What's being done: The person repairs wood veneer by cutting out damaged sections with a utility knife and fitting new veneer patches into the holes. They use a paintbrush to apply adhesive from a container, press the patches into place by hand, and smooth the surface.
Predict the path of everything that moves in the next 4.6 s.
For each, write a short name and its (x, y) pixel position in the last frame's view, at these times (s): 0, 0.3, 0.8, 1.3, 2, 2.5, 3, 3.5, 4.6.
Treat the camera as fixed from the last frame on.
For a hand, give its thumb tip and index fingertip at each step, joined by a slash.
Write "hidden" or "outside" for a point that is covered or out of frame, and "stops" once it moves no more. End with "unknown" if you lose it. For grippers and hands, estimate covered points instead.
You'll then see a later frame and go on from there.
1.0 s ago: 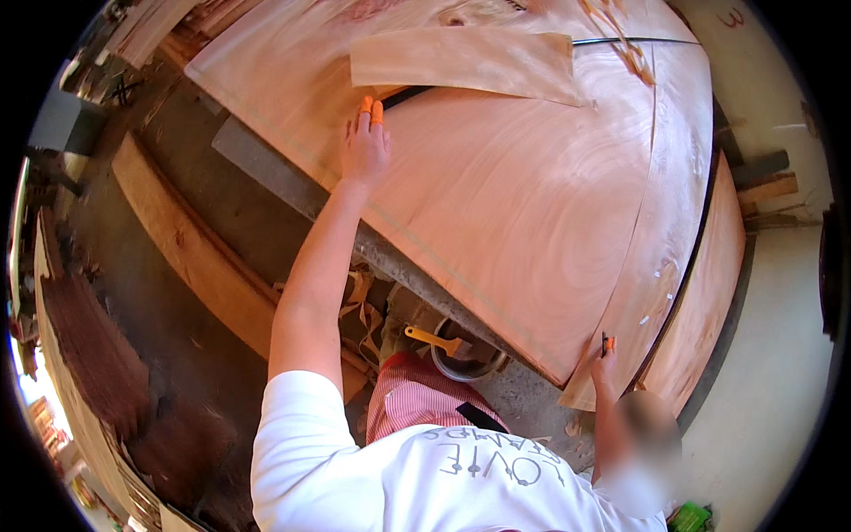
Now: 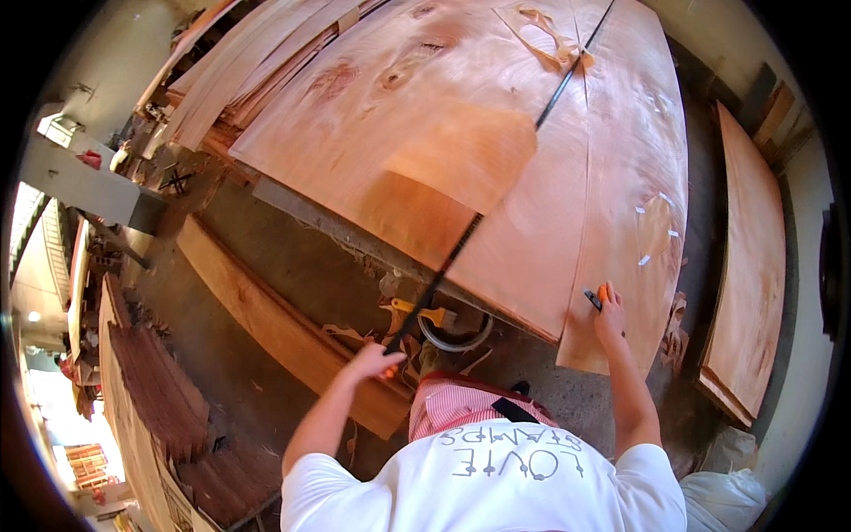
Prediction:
long black straightedge: (512, 162) (554, 179) (488, 171) (511, 141) (546, 167) (627, 244) (641, 252) (582, 384) hidden
utility knife: (594, 301) (595, 296) (601, 295) (599, 298) (599, 297) (548, 354) (576, 339) (718, 368) (642, 390)
large patched veneer sheet: (632, 180) (632, 180) (632, 180) (632, 180) (632, 180) (632, 180) (626, 200) (648, 212) (668, 221)
small rectangular veneer piece: (463, 153) (525, 197) (434, 127) (463, 121) (409, 89) stops
thin curled veneer offcuts: (548, 43) (632, 75) (596, 55) (582, 42) (545, 39) stops
left hand: (403, 357)/(395, 366) (433, 389)/(420, 394) (371, 363)/(362, 357) (428, 312)/(422, 315) (513, 294)/(508, 299) (595, 390)/(590, 390) (604, 403)/(598, 404) (588, 399)/(579, 403) (625, 431)/(620, 419)
right hand: (604, 310)/(602, 291) (608, 308)/(603, 293) (611, 306)/(605, 289) (611, 309)/(606, 293) (607, 306)/(605, 289) (561, 356)/(558, 350) (572, 347)/(570, 346) (715, 358)/(709, 361) (634, 390)/(641, 380)

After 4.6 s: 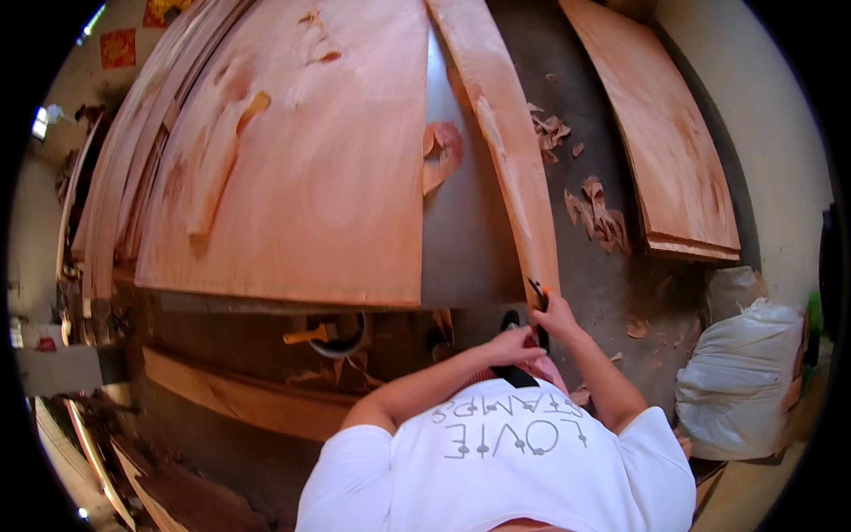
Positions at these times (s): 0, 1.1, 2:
utility knife: (540, 303) (727, 291) (763, 254)
large patched veneer sheet: (503, 126) (662, 138) (708, 148)
left hand: (541, 354)/(535, 342) (604, 254)/(597, 260) (644, 216)/(645, 215)
right hand: (529, 308)/(535, 294) (727, 269)/(724, 271) (761, 239)/(758, 240)

